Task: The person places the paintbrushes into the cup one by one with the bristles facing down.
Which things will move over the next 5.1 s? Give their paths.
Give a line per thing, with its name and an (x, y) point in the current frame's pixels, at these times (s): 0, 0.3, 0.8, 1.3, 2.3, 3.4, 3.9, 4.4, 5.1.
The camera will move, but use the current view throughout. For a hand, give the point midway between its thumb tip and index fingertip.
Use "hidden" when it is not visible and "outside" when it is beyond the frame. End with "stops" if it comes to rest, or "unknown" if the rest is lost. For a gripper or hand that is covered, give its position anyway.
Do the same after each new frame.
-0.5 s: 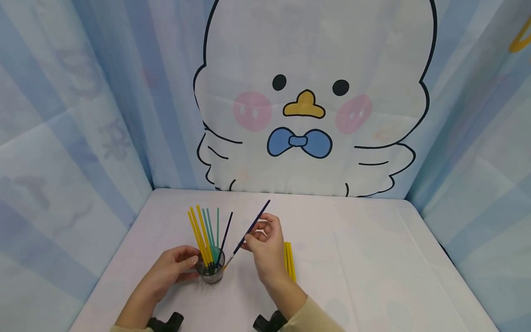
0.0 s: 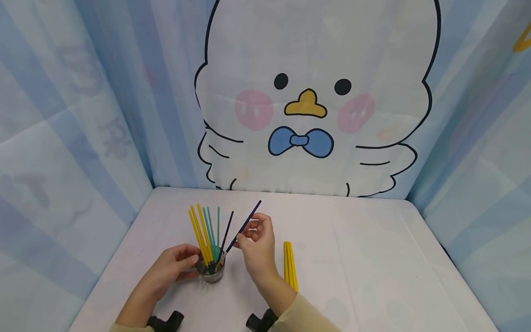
dark blue paintbrush: (239, 234) (233, 238) (229, 241) stops
right hand: (246, 224) (240, 229) (235, 235) (234, 241) (255, 246) (276, 249) (287, 250) (296, 252) (298, 259)

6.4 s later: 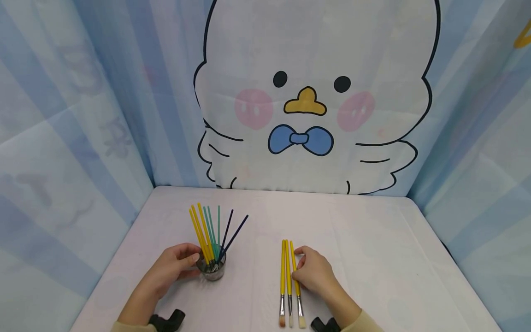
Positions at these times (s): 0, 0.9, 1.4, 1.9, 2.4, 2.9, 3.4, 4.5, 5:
yellow paintbrush with white bristles: (297, 284) (300, 282) (291, 274) (282, 263) (269, 256) (255, 246) (248, 240) (236, 240) (232, 245)
right hand: (295, 262) (296, 261) (288, 253) (284, 242) (277, 235) (264, 231) (259, 226) (246, 229) (239, 235)

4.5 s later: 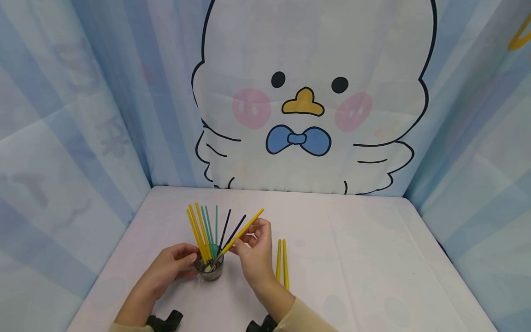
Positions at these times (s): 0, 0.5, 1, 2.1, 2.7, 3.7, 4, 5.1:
right hand: (244, 229) (236, 235) (233, 237) (250, 242) (266, 242) (288, 247) (290, 252) (289, 258)

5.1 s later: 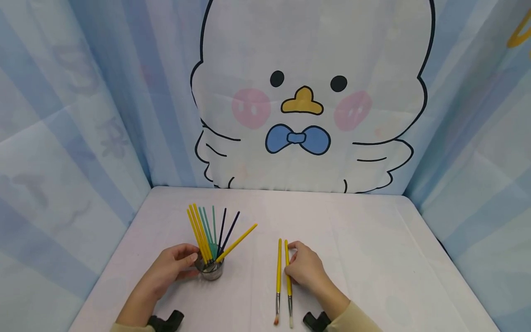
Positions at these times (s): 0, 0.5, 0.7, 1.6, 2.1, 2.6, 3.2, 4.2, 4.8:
yellow paintbrush with white bristles: (289, 283) (293, 283) (292, 283) (291, 282) (282, 279) (265, 272) (251, 264) (238, 245) (232, 249)
right hand: (289, 257) (289, 256) (289, 257) (288, 255) (282, 252) (272, 248) (259, 246) (250, 236) (241, 241)

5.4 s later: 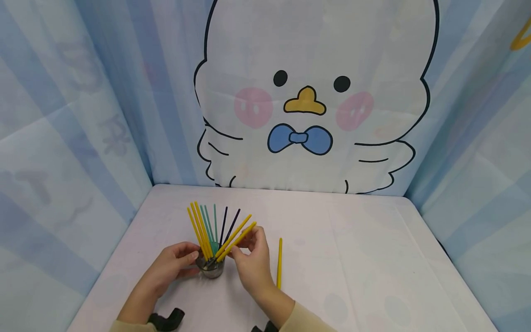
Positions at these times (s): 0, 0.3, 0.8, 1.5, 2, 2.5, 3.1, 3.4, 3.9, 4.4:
right hand: (238, 239) (237, 237) (239, 242) (249, 243) (261, 244) (272, 246) (281, 247) stops

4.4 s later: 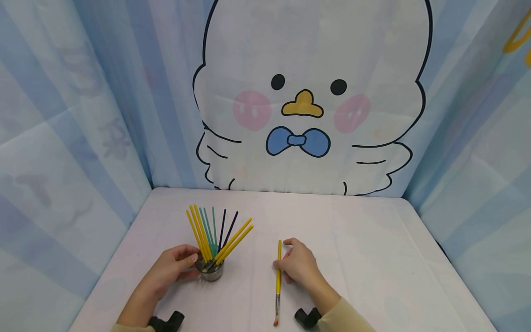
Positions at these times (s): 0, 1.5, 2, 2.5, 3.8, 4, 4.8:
yellow paintbrush with brown bristles: (278, 283) (281, 280) (273, 267) (266, 261) (238, 244) (236, 241) (229, 248)
right hand: (280, 252) (282, 249) (279, 238) (274, 233) (255, 231) (254, 231) (242, 244)

